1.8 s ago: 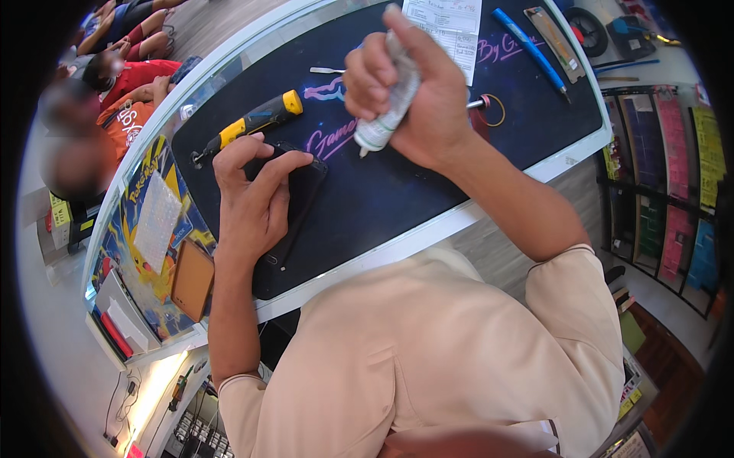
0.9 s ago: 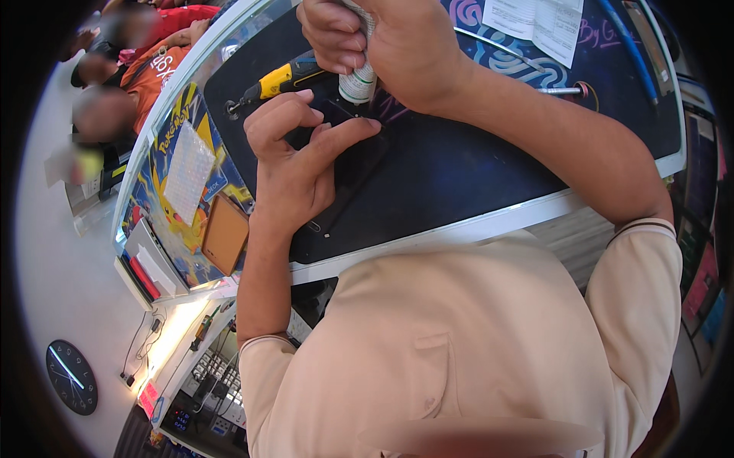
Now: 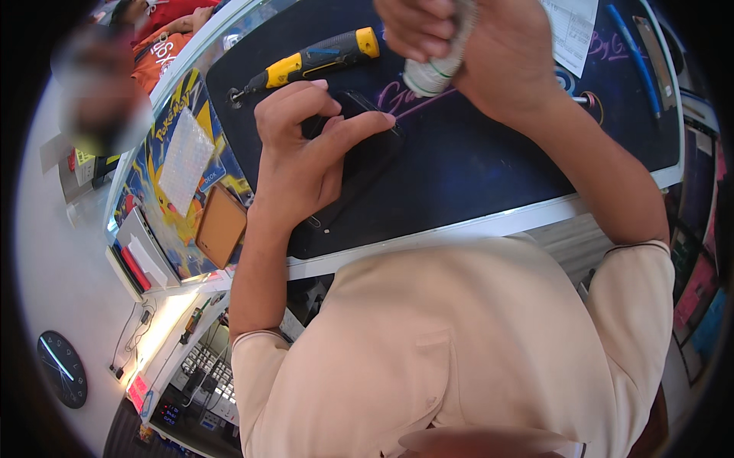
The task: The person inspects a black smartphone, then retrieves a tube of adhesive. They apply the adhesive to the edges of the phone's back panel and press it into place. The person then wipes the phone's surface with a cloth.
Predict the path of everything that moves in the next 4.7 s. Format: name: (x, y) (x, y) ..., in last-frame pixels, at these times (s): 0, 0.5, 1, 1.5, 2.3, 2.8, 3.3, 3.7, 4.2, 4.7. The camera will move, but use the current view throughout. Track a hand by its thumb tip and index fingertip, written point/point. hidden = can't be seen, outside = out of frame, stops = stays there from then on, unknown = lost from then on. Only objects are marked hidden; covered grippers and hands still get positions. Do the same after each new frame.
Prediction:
black smartphone: (347, 164) (347, 164) (347, 164) (347, 164) (331, 154) (336, 176) (307, 249) (321, 277) (330, 291) (337, 300)
green and white adhesive tube: (442, 48) (606, 153) (618, 180) (478, 383) (473, 247) (499, 245) stops
left hand: (334, 134)/(381, 123) (346, 172)/(366, 136) (362, 159)/(374, 128) (357, 165)/(304, 120) (358, 176)/(287, 129) (345, 178)/(301, 153) (319, 242)/(286, 198) (293, 271)/(273, 232) (317, 281)/(290, 247) (283, 316)/(282, 257)
right hand: outside/(464, 9) (675, 82)/(650, 129) (681, 82)/(661, 128) (538, 179)/(511, 108) (454, 156)/(455, 93) (401, 146)/(399, 98) (342, 232)/(323, 192) (347, 243)/(335, 213) (362, 247)/(351, 222) (380, 240)/(363, 210)

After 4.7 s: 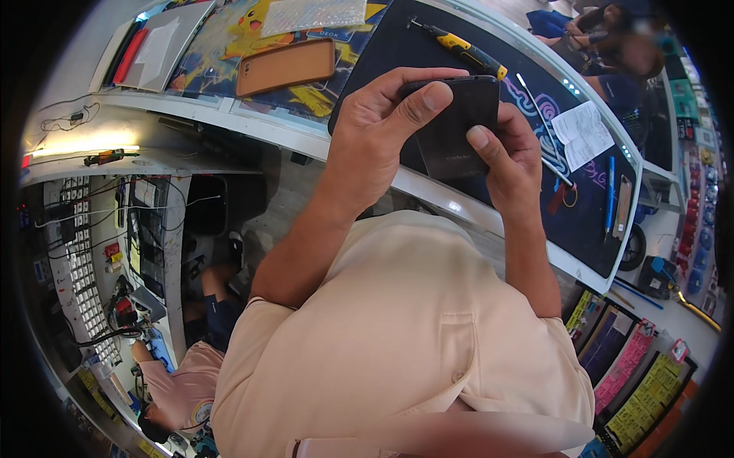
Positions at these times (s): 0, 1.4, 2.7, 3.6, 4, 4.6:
black smartphone: (453, 126) (503, 142) (464, 129) (449, 114) (461, 125) (440, 146)
left hand: (444, 87)/(460, 75) (498, 102)/(492, 98) (444, 63)/(449, 73) (289, 183)/(268, 134) (332, 155)/(306, 131) (331, 164)/(321, 182)
right hand: (473, 134)/(471, 116) (504, 138)/(505, 106) (458, 127)/(465, 101) (454, 115)/(466, 79) (464, 123)/(473, 92) (455, 135)/(450, 96)

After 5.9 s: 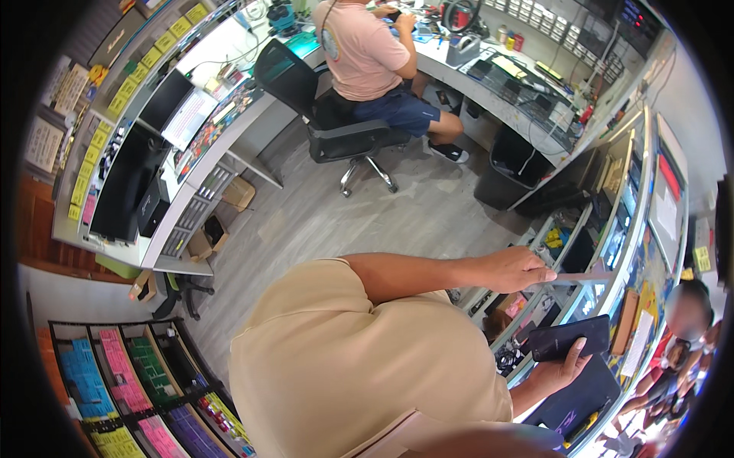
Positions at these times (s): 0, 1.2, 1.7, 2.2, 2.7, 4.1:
black smartphone: (569, 339) (572, 326) (578, 332) (569, 325) (527, 276) (454, 172)
left hand: (540, 283)/(527, 280) (483, 253)/(475, 251) (473, 261)/(467, 259) (475, 242)/(460, 247) (454, 214)/(436, 220) (384, 151)/(374, 166)
right hand: (583, 342)/(589, 330) (584, 329)/(596, 314) (589, 337)/(599, 321) (580, 330)/(593, 315) (540, 275)/(546, 264) (459, 161)/(463, 152)

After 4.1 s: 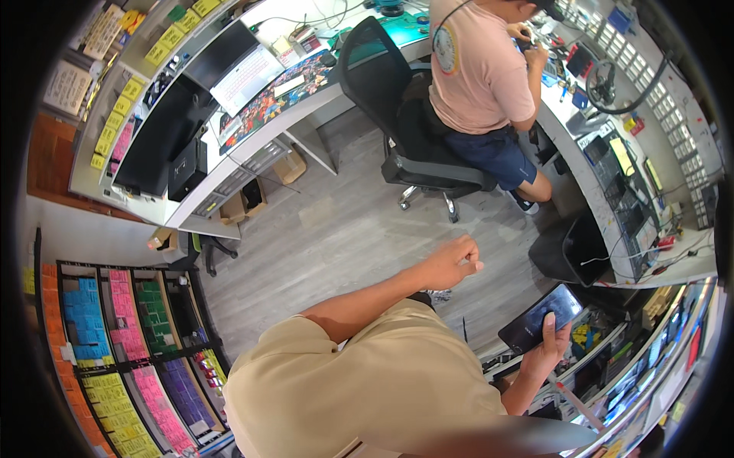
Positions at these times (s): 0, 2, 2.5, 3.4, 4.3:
black smartphone: (541, 319) outside outside outside outside
left hand: (483, 257)/(464, 263) outside outside outside outside
right hand: (552, 315)/(560, 299) outside outside outside outside

